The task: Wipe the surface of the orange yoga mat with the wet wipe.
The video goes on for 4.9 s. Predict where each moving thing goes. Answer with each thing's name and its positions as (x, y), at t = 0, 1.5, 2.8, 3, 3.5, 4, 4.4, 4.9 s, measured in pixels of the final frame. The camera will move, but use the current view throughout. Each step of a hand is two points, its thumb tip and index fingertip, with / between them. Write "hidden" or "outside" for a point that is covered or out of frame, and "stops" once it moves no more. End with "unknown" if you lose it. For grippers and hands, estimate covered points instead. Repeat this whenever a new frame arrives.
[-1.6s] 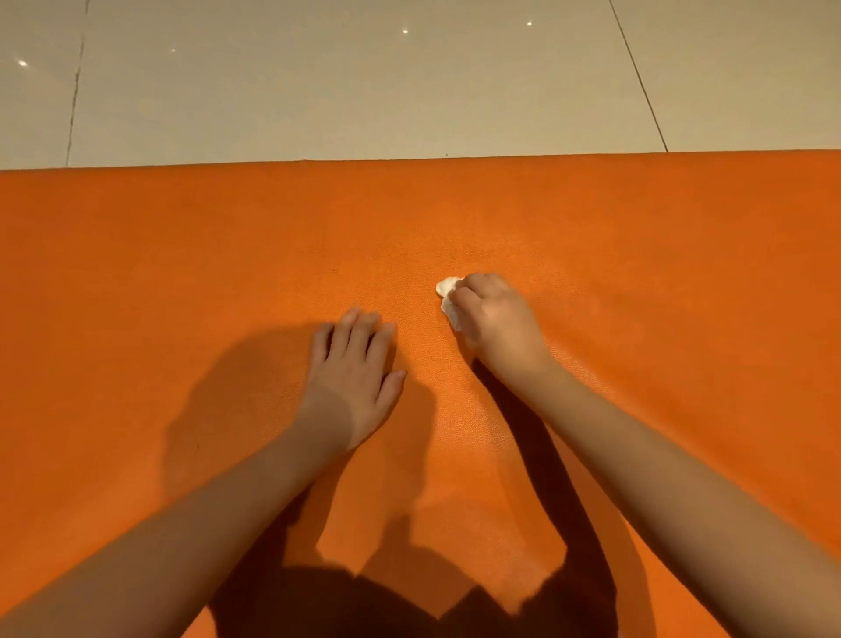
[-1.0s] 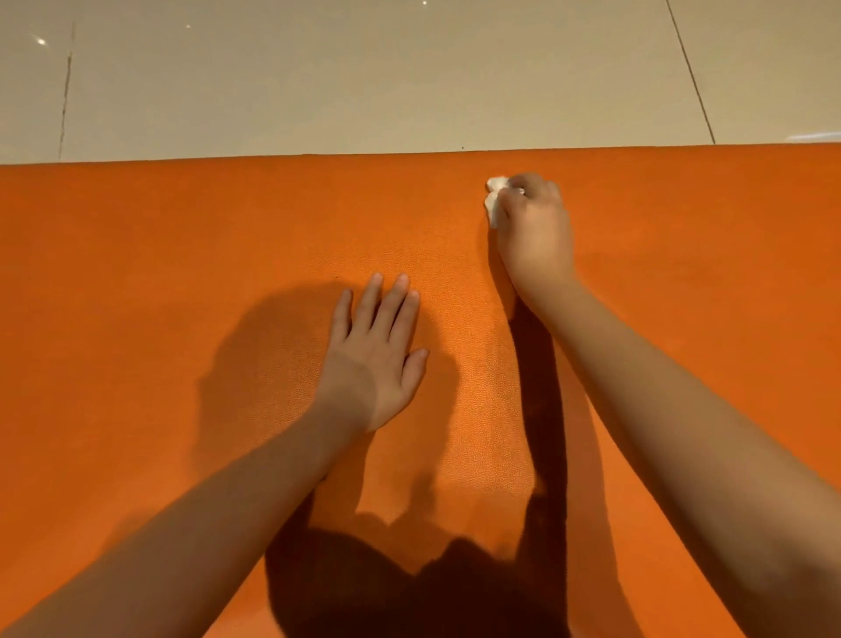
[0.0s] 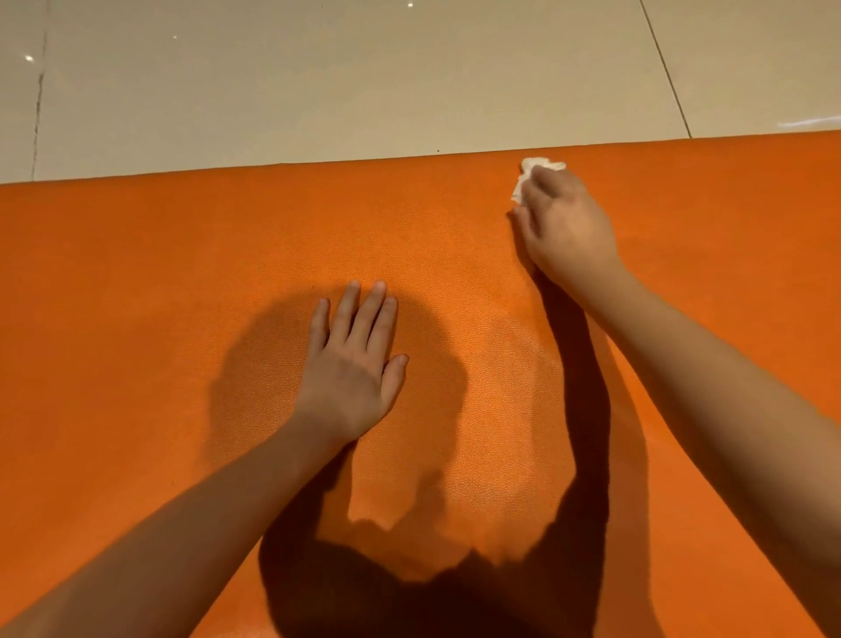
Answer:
crumpled white wet wipe: (532, 176) (614, 411) outside outside outside outside outside outside
left hand: (400, 352)/(385, 302) (469, 513)/(455, 435) outside/(495, 551) outside/(506, 547) outside/(605, 567) outside/(612, 556) outside/(633, 547) (702, 606)/(669, 514)
right hand: (517, 202)/(530, 198) (616, 427)/(625, 430) outside outside outside outside outside outside/(768, 629)

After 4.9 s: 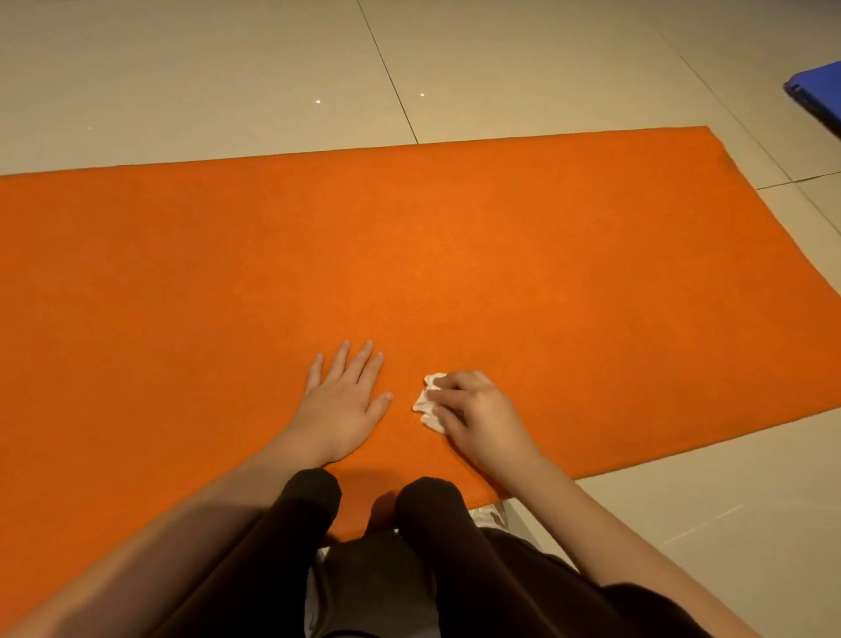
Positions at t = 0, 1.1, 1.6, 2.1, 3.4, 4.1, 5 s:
crumpled white wet wipe: (432, 400) (419, 340) (427, 292) (435, 253) (400, 167) (439, 183) (479, 287)
left hand: (389, 387)/(380, 345) (391, 368)/(382, 333) (384, 331)/(375, 298) (379, 307)/(366, 280) (387, 270)/(371, 224) (384, 271)/(368, 228) (419, 342)/(402, 298)
right hand: (439, 408)/(431, 395) (420, 350)/(415, 325) (433, 305)/(426, 285) (432, 264)/(432, 238) (400, 175)/(398, 150) (437, 193)/(438, 177) (480, 302)/(479, 300)

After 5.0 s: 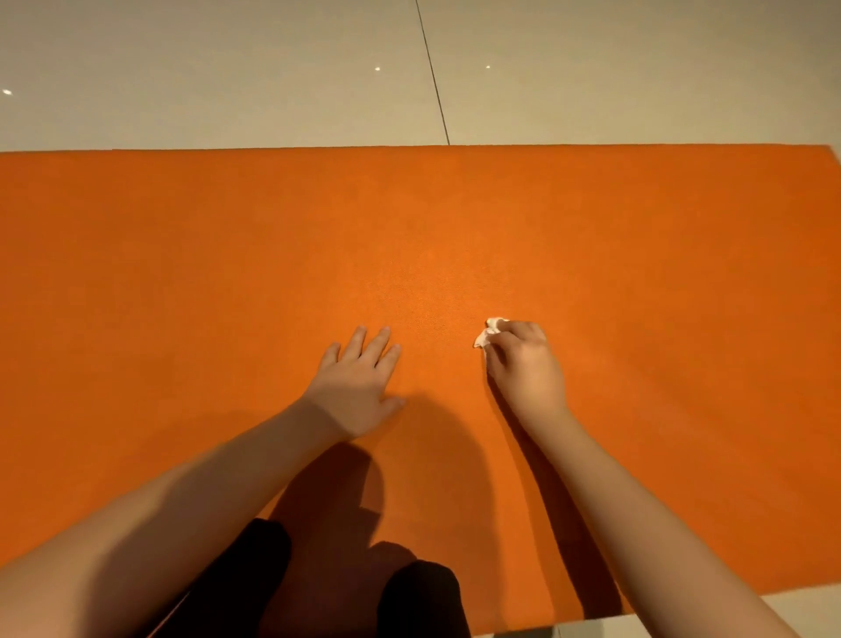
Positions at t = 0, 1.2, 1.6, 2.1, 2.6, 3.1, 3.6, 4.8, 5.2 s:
crumpled white wet wipe: (491, 332) (537, 506) (546, 546) (589, 539) (599, 466) (566, 433) (540, 435) (529, 337) (528, 310)
left hand: (406, 395)/(397, 336) (443, 485)/(420, 421) (440, 488)/(424, 425) (436, 494)/(426, 433) (468, 461)/(453, 408) (479, 444)/(462, 392) (492, 427)/(462, 372) (480, 359)/(462, 325) (483, 303)/(461, 275)
right hand: (490, 351)/(490, 347) (536, 503)/(532, 472) (547, 545)/(545, 535) (587, 530)/(585, 526) (614, 474)/(610, 477) (579, 439)/(577, 443) (553, 440)/(549, 439) (539, 341)/(534, 345) (537, 316)/(536, 319)

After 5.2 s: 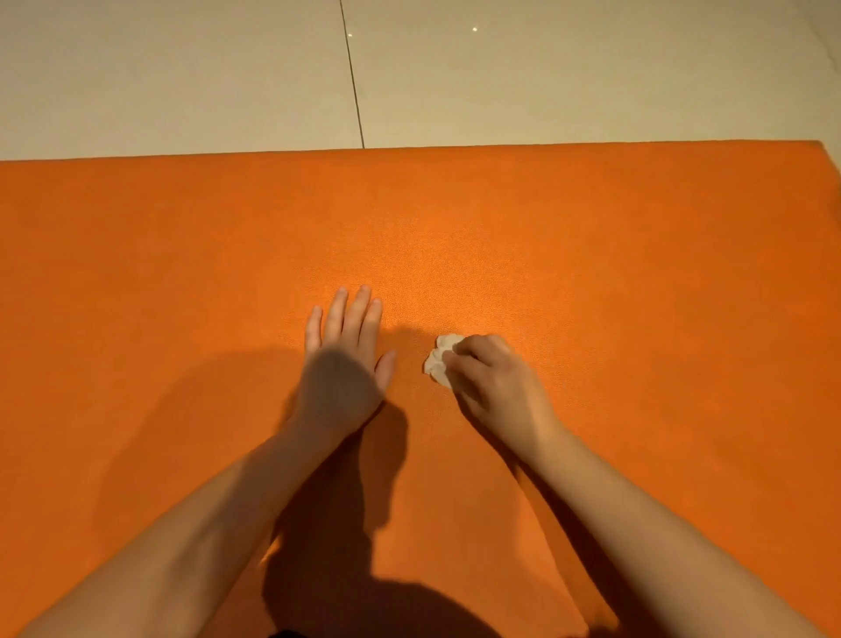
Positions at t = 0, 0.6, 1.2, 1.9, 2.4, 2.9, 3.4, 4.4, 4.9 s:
crumpled white wet wipe: (443, 359) (467, 250) (445, 225) (453, 169) (526, 163) (514, 228) (573, 287) (601, 447) (614, 563)
left hand: (391, 351)/(371, 311) (389, 352)/(373, 311) (410, 320)/(394, 249) (409, 322)/(393, 254) (407, 322)/(392, 254) (414, 331)/(398, 268) (449, 412)/(435, 337) (520, 558)/(489, 465) (539, 582)/(503, 492)
right hand: (453, 368)/(453, 369) (469, 256)/(472, 261) (451, 237)/(453, 238) (448, 185)/(457, 175) (510, 178)/(527, 165) (503, 257)/(513, 227) (551, 313)/(567, 284) (613, 458)/(602, 456) (636, 557)/(612, 536)

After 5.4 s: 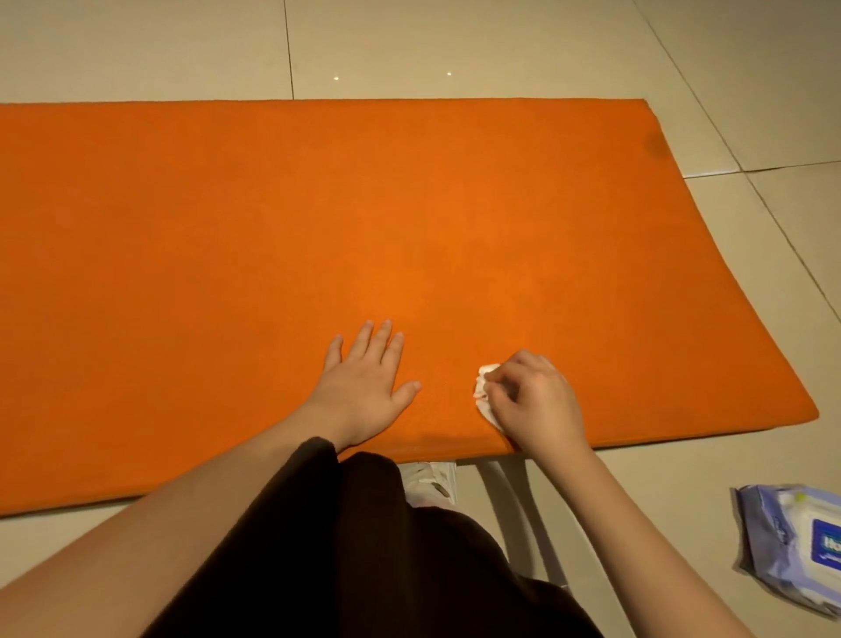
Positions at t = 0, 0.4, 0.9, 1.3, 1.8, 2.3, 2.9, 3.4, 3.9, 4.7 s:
crumpled white wet wipe: (488, 393) (509, 405) (496, 407) (514, 373) (496, 354) (502, 337) (521, 294) (500, 283) (488, 271) (495, 221)
left hand: (418, 377)/(400, 326) (418, 376)/(401, 326) (412, 385)/(402, 331) (412, 385)/(403, 331) (431, 354)/(414, 314) (439, 331)/(423, 294) (451, 305)/(435, 269) (454, 303)/(433, 274) (453, 301)/(432, 288) (462, 256)/(449, 236)
right hand: (493, 386)/(491, 386) (511, 404)/(511, 404) (509, 380)/(503, 381) (522, 351)/(514, 351) (506, 348)/(498, 347) (509, 337)/(505, 336) (536, 292)/(532, 301) (509, 295)/(509, 296) (498, 278)/(495, 274) (499, 241)/(497, 227)

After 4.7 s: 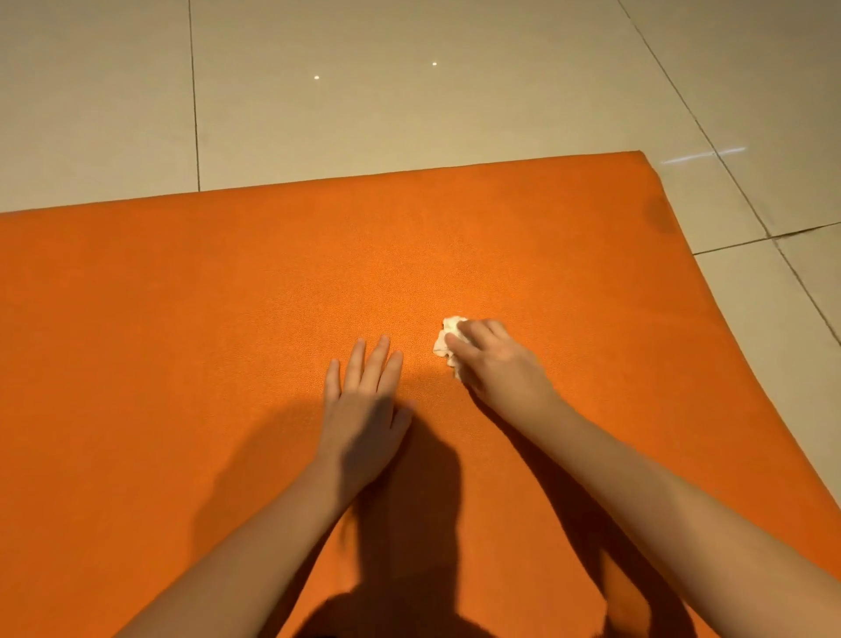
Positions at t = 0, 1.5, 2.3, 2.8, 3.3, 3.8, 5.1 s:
crumpled white wet wipe: (451, 342) (465, 189) (501, 221) (534, 260) (537, 357) (583, 403) (630, 569)
left hand: (406, 402)/(394, 361) (422, 336)/(411, 273) (426, 341)/(408, 276) (442, 385)/(426, 314) (474, 448)/(457, 371) (511, 525)/(491, 436) (554, 592)/(521, 505)
right hand: (457, 368)/(454, 350) (438, 208)/(458, 175) (487, 253)/(502, 211) (509, 289)/(528, 251) (524, 396)/(531, 344) (576, 438)/(578, 390) (641, 577)/(631, 555)

